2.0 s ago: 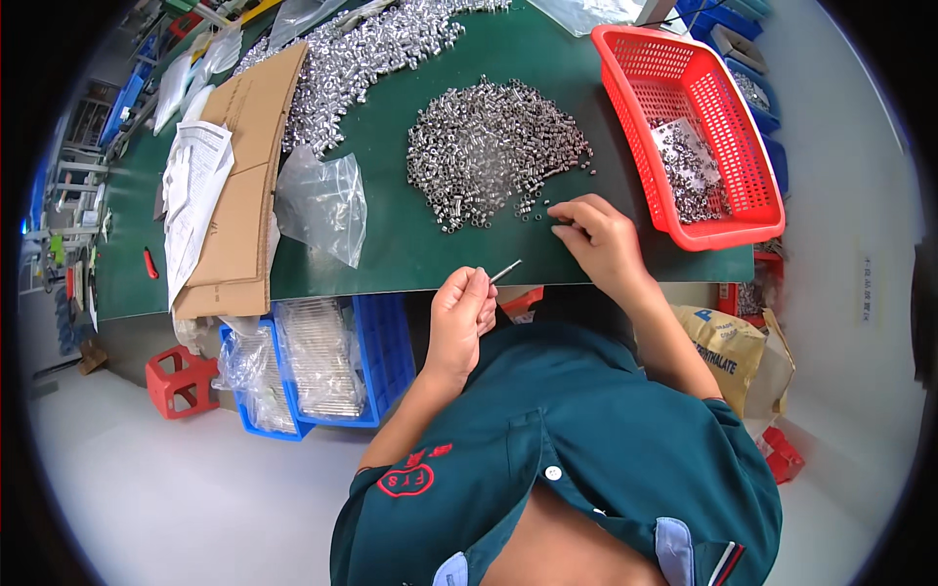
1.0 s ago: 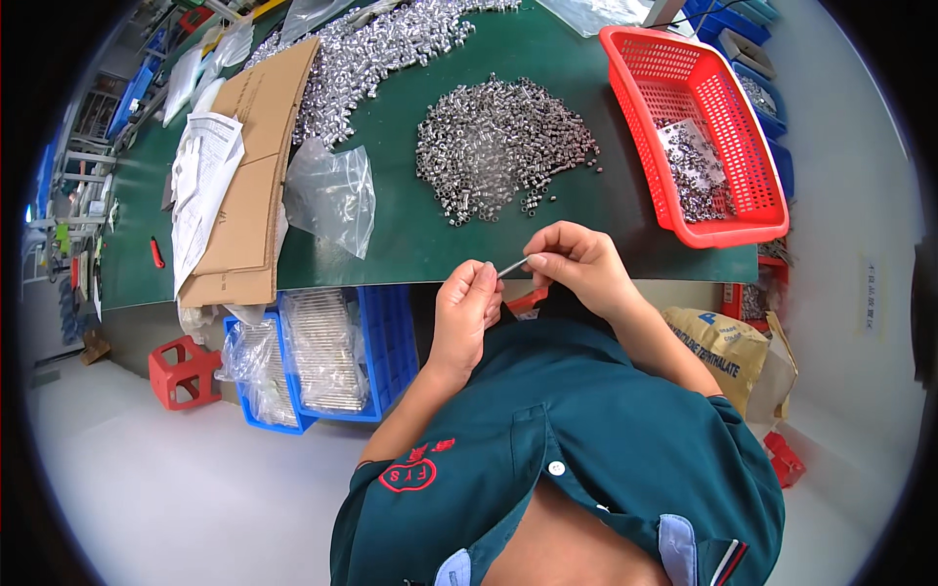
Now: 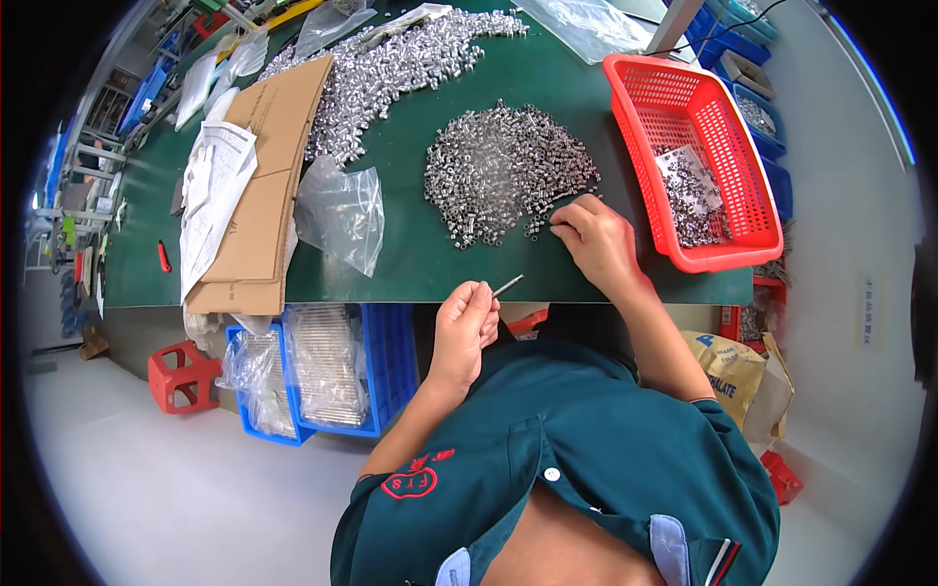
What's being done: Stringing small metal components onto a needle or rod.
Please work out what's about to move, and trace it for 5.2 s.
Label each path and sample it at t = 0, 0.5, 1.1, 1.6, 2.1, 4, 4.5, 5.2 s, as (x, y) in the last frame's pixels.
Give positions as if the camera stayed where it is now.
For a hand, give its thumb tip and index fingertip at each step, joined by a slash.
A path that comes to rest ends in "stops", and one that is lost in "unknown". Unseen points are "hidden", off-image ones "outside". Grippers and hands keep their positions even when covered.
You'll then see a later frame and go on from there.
thin metal rod: (506, 286) (515, 286) (518, 298) (543, 280) (661, 194) (487, 279) stops
small metal ring: (551, 224) (533, 279) (535, 294) hidden hidden hidden hidden hidden
left hand: (485, 285)/(492, 307) (492, 284)/(498, 305) (500, 292)/(501, 311) (520, 269)/(522, 292) (650, 180)/(640, 207) (468, 286)/(477, 303) stops
right hand: (561, 230)/(563, 218) (538, 284)/(538, 275) (545, 298)/(547, 285) (558, 289)/(564, 268) (684, 204)/(691, 190) (554, 241)/(554, 234) (554, 242)/(554, 235) (571, 236)/(571, 230)

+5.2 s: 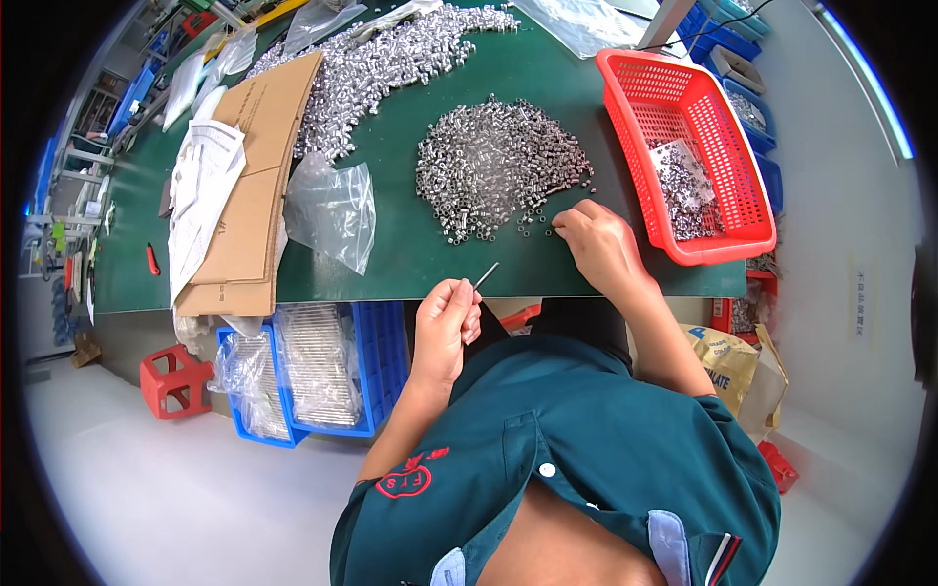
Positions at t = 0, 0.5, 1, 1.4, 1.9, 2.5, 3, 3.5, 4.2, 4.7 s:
thin metal rod: (484, 275) (501, 280) (511, 292) (512, 292) (510, 287) (509, 289) (522, 293) (495, 278) (514, 292) (520, 302)
small metal ring: hidden (555, 238) (523, 281) (525, 285) (525, 277) (522, 283) hidden hidden hidden hidden
small metal ring: (547, 233) (547, 233) (547, 233) (547, 233) (547, 233) (547, 233) (547, 233) (551, 234) (520, 279) (531, 292)
left hand: (465, 283)/(475, 301) (482, 284)/(489, 303) (494, 291)/(497, 311) (497, 296)/(496, 312) (496, 291)/(494, 311) (489, 289)/(490, 309) (500, 288)/(500, 311) (498, 299)/(497, 300) (511, 306)/(515, 301) (513, 314)/(517, 310)
right hand: (565, 231)/(565, 225) (560, 245)/(562, 237) (530, 280)/(529, 276) (533, 286)/(534, 280) (533, 280)/(532, 275) (531, 287)/(532, 276) (525, 302)/(520, 284) (560, 238)/(562, 227) (530, 280)/(530, 271) (543, 290)/(542, 284)

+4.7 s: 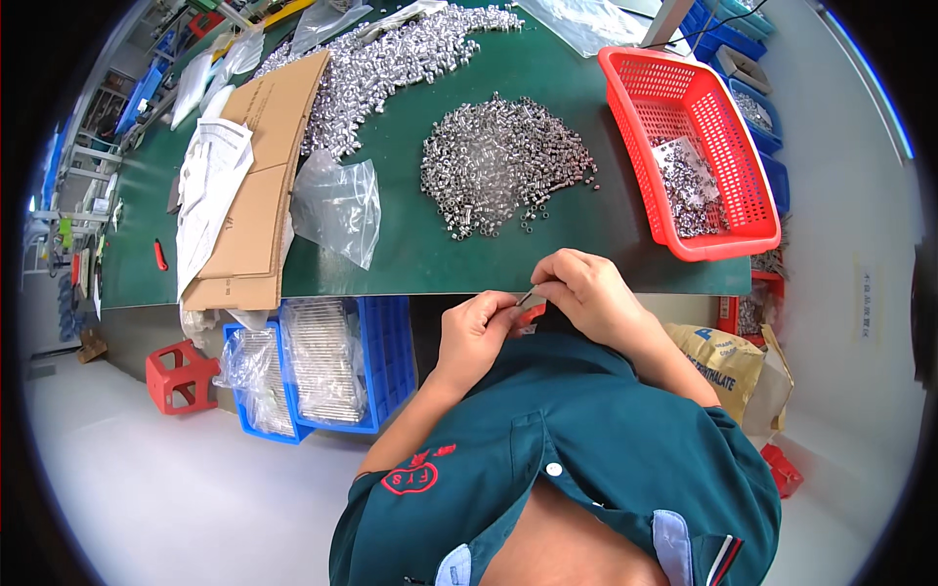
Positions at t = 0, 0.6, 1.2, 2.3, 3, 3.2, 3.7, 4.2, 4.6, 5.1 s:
thin metal rod: (523, 299) (527, 307) (522, 294) (498, 270) (529, 280) (528, 277) (518, 280) (520, 300) (524, 291) (512, 282)
small metal ring: hidden hidden hidden (547, 240) (538, 268) (539, 267) (530, 273) hidden hidden hidden
left hand: (516, 310)/(520, 307) (520, 316)/(525, 317) (513, 299)/(519, 302) (489, 286)/(498, 290) (517, 294)/(522, 293) (515, 291)/(522, 294) (508, 292)/(510, 296) (509, 305)/(513, 313) (510, 304)/(512, 312) (500, 295)/(504, 305)
right hand: (545, 287)/(545, 280) (547, 297)/(545, 289) (538, 298)/(531, 282) (557, 244)/(556, 236) (545, 269)/(544, 263) (545, 270)/(541, 265) (540, 276)/(539, 267) (539, 299)/(535, 291) (553, 280)/(550, 264) (552, 251)/(551, 240)

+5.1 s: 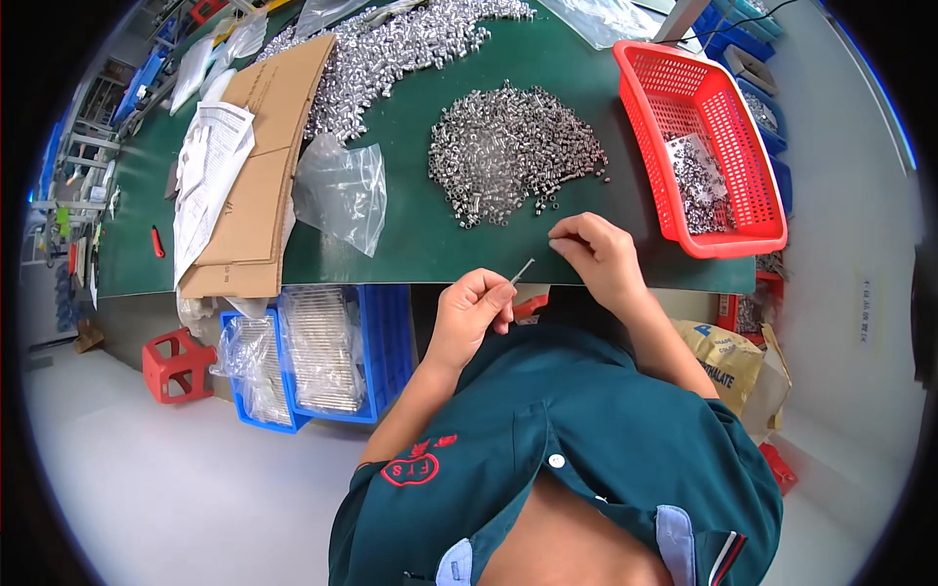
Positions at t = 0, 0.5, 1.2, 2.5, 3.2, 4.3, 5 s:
small metal ring: (551, 239) (536, 275) hidden hidden hidden hidden hidden
right hand: (562, 242)/(561, 231) (544, 273)/(540, 268) (555, 225)/(548, 212) (542, 257)/(540, 260) (545, 281)/(546, 268) (561, 247)/(558, 230) (569, 229)/(573, 221)

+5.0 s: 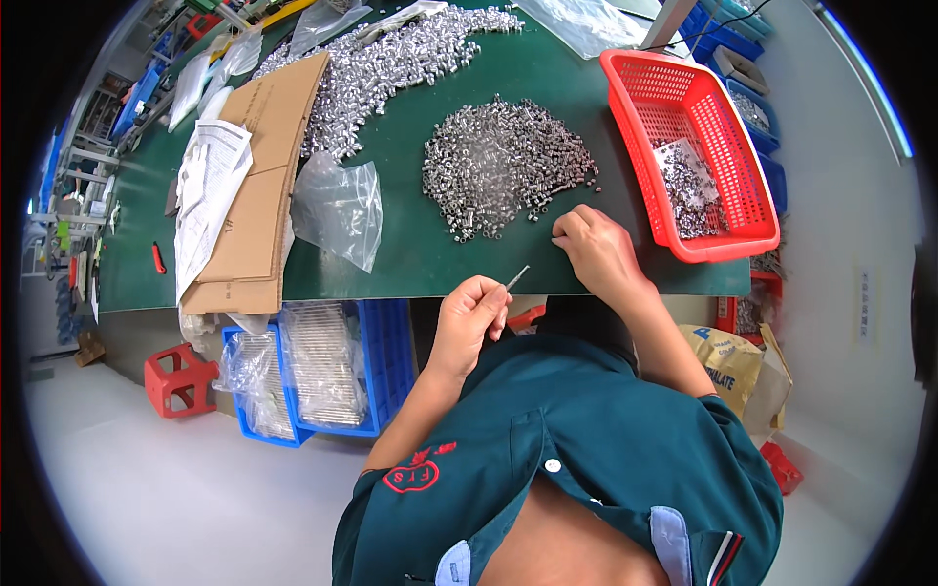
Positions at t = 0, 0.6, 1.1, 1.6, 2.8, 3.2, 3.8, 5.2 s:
small metal ring: (554, 239) (530, 272) (531, 272) hidden hidden hidden hidden hidden
small metal ring: hidden hidden hidden hidden (552, 233) (552, 233) (552, 233) (545, 253)
right hand: (562, 240)/(565, 232) (538, 272)/(536, 267) (542, 277)/(536, 266) (536, 288)/(533, 272) (569, 229)/(563, 223) (565, 236)/(565, 223) (557, 262)/(564, 253) (554, 258)/(553, 245)

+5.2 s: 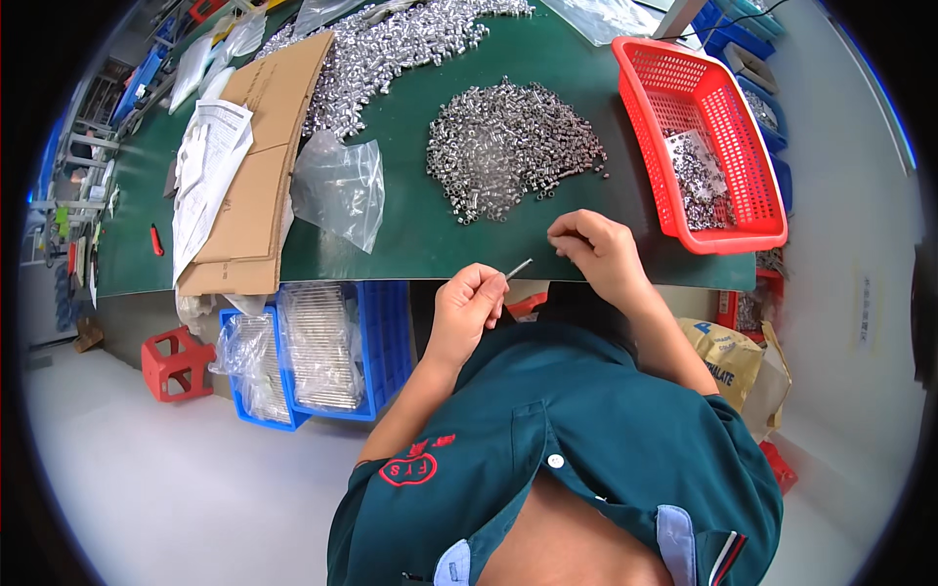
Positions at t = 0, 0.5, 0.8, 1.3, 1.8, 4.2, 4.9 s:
thin metal rod: (517, 270) (525, 280) (537, 276) (673, 190) (552, 203) hidden (515, 264)
small metal ring: (550, 237) (538, 272) (554, 270) hidden hidden hidden hidden
small metal ring: hidden hidden hidden hidden hidden (553, 218) (527, 252)
left hand: (502, 276)/(503, 290) (510, 284)/(510, 296) (518, 277)/(517, 293) (670, 184)/(656, 208) (534, 211)/(536, 229) unknown
right hand: (558, 243)/(558, 230) (546, 276)/(548, 266) (555, 280)/(561, 265) (684, 206)/(685, 191) (674, 217)/(683, 205) (565, 223)/(566, 216) (535, 255)/(531, 250)

